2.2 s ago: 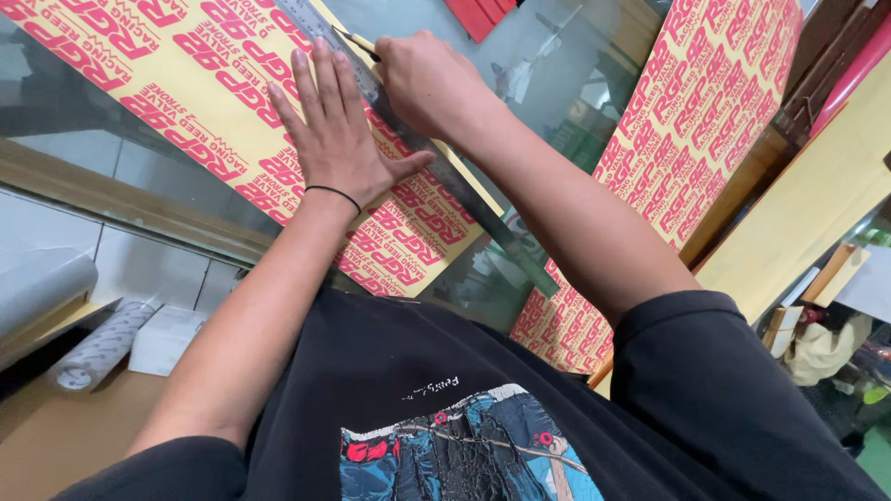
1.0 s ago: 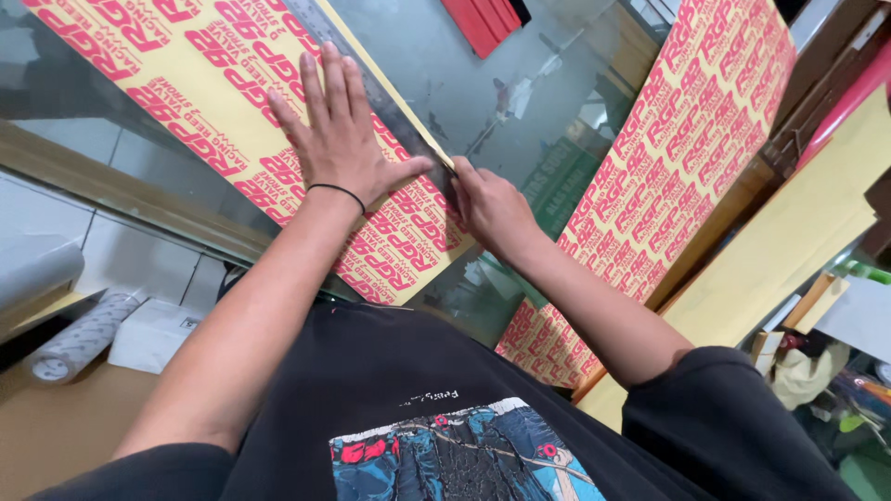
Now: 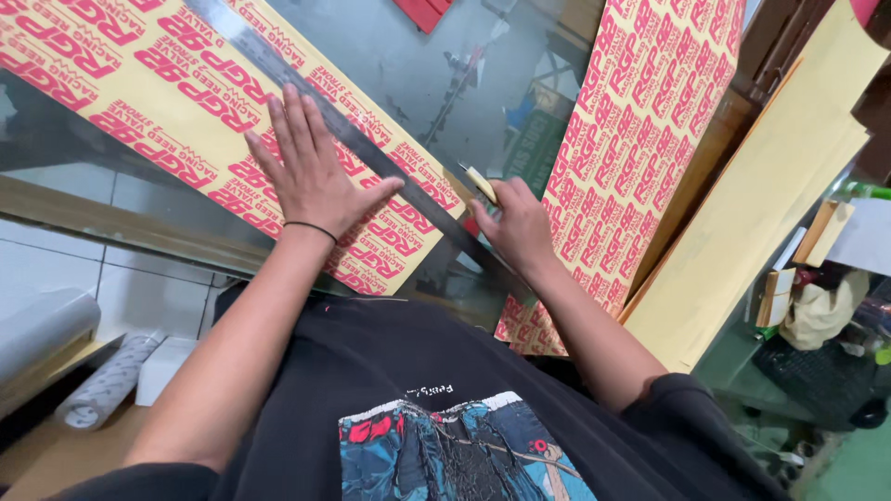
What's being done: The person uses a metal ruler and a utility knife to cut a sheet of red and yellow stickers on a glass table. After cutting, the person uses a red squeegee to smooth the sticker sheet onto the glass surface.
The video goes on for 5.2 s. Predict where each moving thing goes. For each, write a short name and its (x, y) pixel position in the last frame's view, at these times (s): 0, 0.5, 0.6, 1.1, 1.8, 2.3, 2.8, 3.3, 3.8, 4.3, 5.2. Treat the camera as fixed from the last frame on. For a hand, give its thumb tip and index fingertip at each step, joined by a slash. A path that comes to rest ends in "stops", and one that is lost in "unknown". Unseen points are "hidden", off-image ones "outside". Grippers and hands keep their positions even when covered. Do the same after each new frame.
red and yellow sticker sheet: (209, 111) (209, 111) (209, 111) (209, 111) (209, 111) (209, 111) (209, 111) (209, 111) (161, 54) (61, 27) (16, 4)
metal ruler: (355, 142) (339, 137) (335, 135) (306, 126) (306, 126) (306, 126) (306, 126) (306, 126) (356, 155) (338, 99) (290, 5)
yellow utility knife: (479, 182) (471, 165) (471, 161) (442, 121) outside outside (159, 59) (368, 172) (425, 196) (433, 187) (333, 113)
thin yellow paper strip: (348, 89) (318, 83) (321, 111) (135, 103) outside outside outside outside hidden hidden hidden
left hand: (407, 182)/(303, 96) (392, 194)/(312, 103) (392, 183)/(327, 92) (275, 75)/(300, 73) outside outside outside outside (266, 186)/(265, 152) (248, 147)/(213, 75) outside
right hand: (475, 204)/(486, 190) (469, 185)/(475, 184) (461, 184)/(461, 181) (415, 152)/(412, 144) outside outside (126, 60)/(147, 69) (352, 180)/(353, 196) (407, 222)/(433, 208) (396, 206)/(423, 181) (323, 132)/(347, 104)

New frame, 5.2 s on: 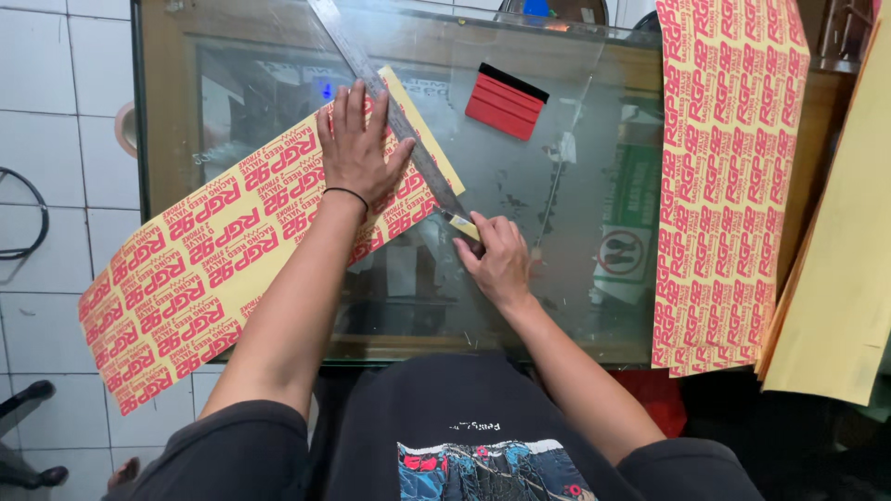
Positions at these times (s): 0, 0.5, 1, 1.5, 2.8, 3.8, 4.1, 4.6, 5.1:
metal ruler: (425, 167) (433, 185) (432, 187) (431, 189) (433, 191) (435, 189) stops
yellow utility knife: (464, 225) (488, 176) (488, 174) (487, 176) (489, 176) (488, 175) (488, 175) (490, 175) (492, 167)
left hand: (411, 140)/(383, 93) (411, 141)/(382, 83) (414, 140)/(375, 82) (413, 144)/(377, 85) (417, 144)/(384, 83) (418, 142)/(383, 83) (417, 141)/(384, 82) (418, 141)/(384, 82) (436, 169)/(381, 81)
right hand: (459, 242)/(473, 216) (457, 219)/(506, 158) (457, 218)/(505, 158) (455, 221)/(504, 158) (459, 219)/(504, 159) (460, 219)/(504, 159) (459, 218)/(504, 158) (460, 218)/(504, 158) (462, 205)/(502, 155)

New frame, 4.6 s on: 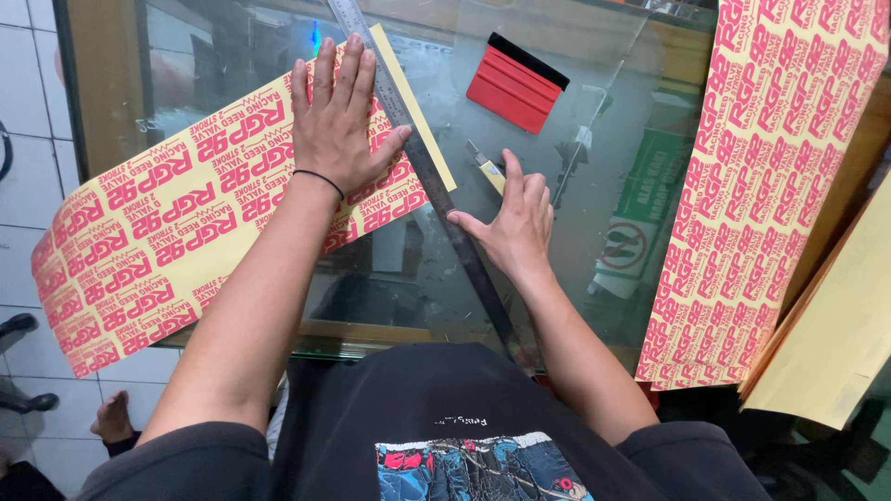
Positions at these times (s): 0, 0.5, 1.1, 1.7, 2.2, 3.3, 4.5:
metal ruler: (429, 174) (431, 176) (420, 163) (426, 171) (436, 190) (407, 166) (423, 175)
yellow utility knife: (490, 171) (494, 164) (385, 47) (431, 151) (472, 230) (497, 158) (468, 256)
left hand: (409, 126)/(371, 49) (427, 165)/(368, 46) (424, 168)/(367, 48) (430, 164)/(373, 47) (428, 165)/(370, 47) (398, 127)/(366, 75) (413, 141)/(371, 65)
right hand: (452, 216)/(508, 153) (454, 206)/(507, 150) (395, 72)/(408, 92) (432, 165)/(441, 171) (478, 255)/(480, 244) (472, 162)/(491, 181) (461, 268)/(474, 254)

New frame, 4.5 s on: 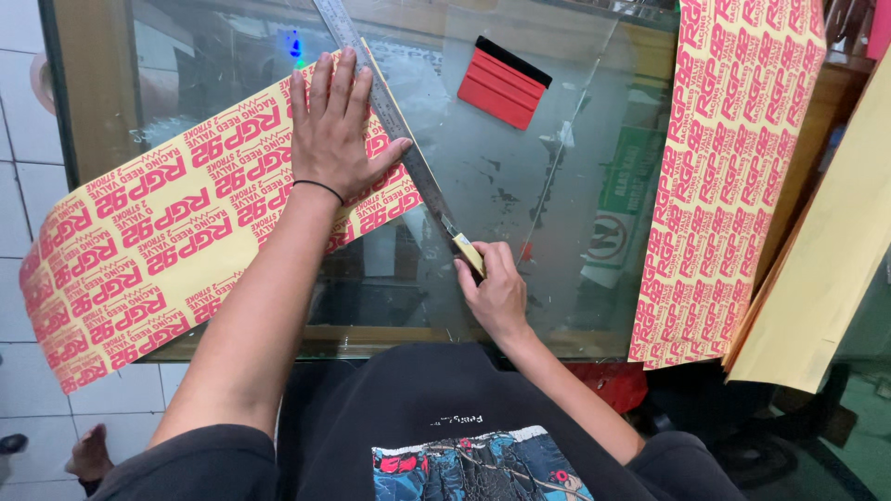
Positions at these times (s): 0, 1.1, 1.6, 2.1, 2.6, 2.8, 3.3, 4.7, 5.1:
red and yellow sticker sheet: (223, 216) (223, 216) (223, 216) (223, 216) (223, 216) (223, 216) (223, 216) (217, 243) (214, 250)
metal ruler: (420, 174) (420, 173) (421, 172) (422, 173) (422, 170) (418, 172) (410, 170) (433, 135) (442, 148)
yellow utility knife: (466, 250) (462, 252) (462, 253) (463, 256) (464, 254) (477, 192) (376, 57) (469, 192) (458, 197)
left hand: (411, 141)/(368, 69) (411, 140)/(369, 65) (411, 140)/(369, 68) (410, 141)/(369, 70) (420, 158)/(369, 67) (416, 157)/(365, 66) (405, 158)/(368, 68) (390, 223)/(339, 137) (273, 241)/(192, 163)
right hand: (461, 262)/(472, 249) (461, 263)/(471, 255) (462, 263)/(472, 261) (462, 263)/(474, 264) (463, 263)/(474, 261) (472, 209)/(471, 197) (387, 83)/(394, 89) (450, 214)/(472, 203) (450, 205)/(463, 215)

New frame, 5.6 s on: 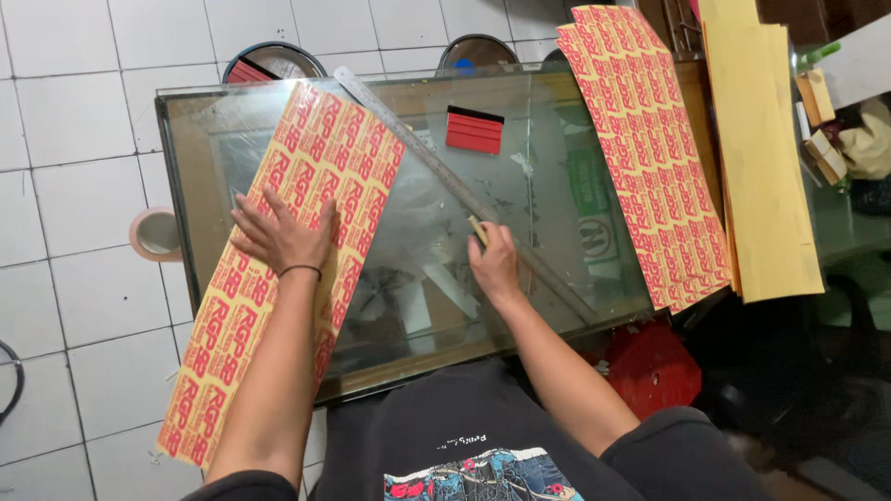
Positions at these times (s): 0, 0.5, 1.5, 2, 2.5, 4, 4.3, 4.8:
red and yellow sticker sheet: (285, 257) (278, 260) (291, 252) (300, 261) (312, 267) (377, 254) (374, 252) (346, 275)
metal ruler: (466, 199) (467, 198) (475, 191) (465, 183) (465, 187) (444, 160) (446, 158) (408, 178)
yellow utility knife: (479, 231) (407, 273) (522, 255) (521, 246) (531, 249) (513, 252) (514, 252) (481, 265)
left hand: (334, 202)/(267, 189) (315, 333)/(276, 306) (403, 253)/(349, 248) (407, 248)/(352, 249) (410, 244)/(352, 246) (242, 323)/(200, 329) (234, 323)/(209, 325) (352, 286)/(324, 272)
right hand: (473, 239)/(481, 226) (410, 280)/(398, 272) (526, 264)/(527, 241) (523, 256)/(529, 242) (533, 256)/(531, 247) (506, 254)/(513, 242) (506, 256)/(511, 243) (469, 269)/(479, 257)

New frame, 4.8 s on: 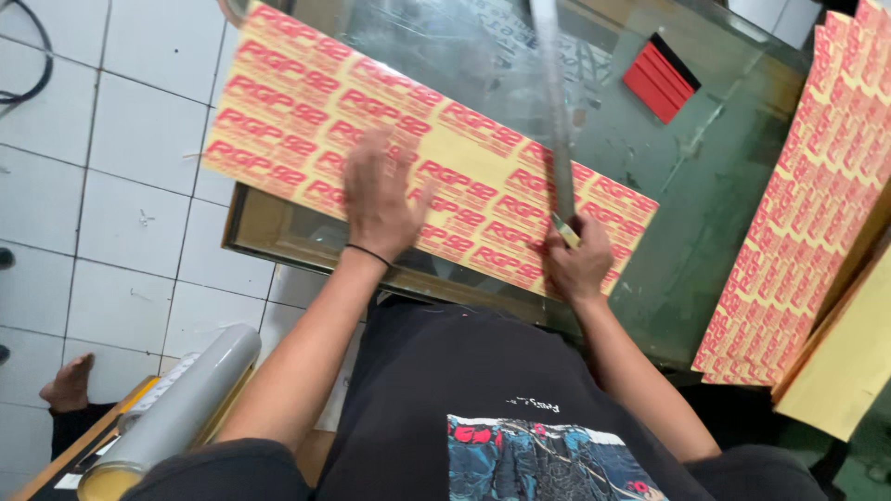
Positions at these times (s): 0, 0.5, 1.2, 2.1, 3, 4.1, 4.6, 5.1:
red and yellow sticker sheet: (425, 160) (358, 117) (460, 126) (489, 99) (491, 143) stops
metal ruler: (554, 90) (543, 70) (502, 64) (513, 43) (515, 90) (516, 100) (508, 114) (508, 114)
yellow utility knife: (565, 232) (559, 202) (575, 204) (604, 193) (627, 213) (627, 285) stops
left hand: (430, 178)/(411, 145) (404, 116)/(356, 66) (510, 132)/(463, 90) outside (452, 16)/outside (424, 17)/(382, 5) (398, 21)/(350, 41) (393, 21)/(352, 49)
right hand: (551, 229)/(568, 223) (542, 197)/(557, 190) (575, 210)/(587, 192) (603, 199)/(619, 181) (628, 220)/(640, 201) (645, 275)/(654, 257) (650, 277)/(665, 257) (651, 277)/(668, 256)

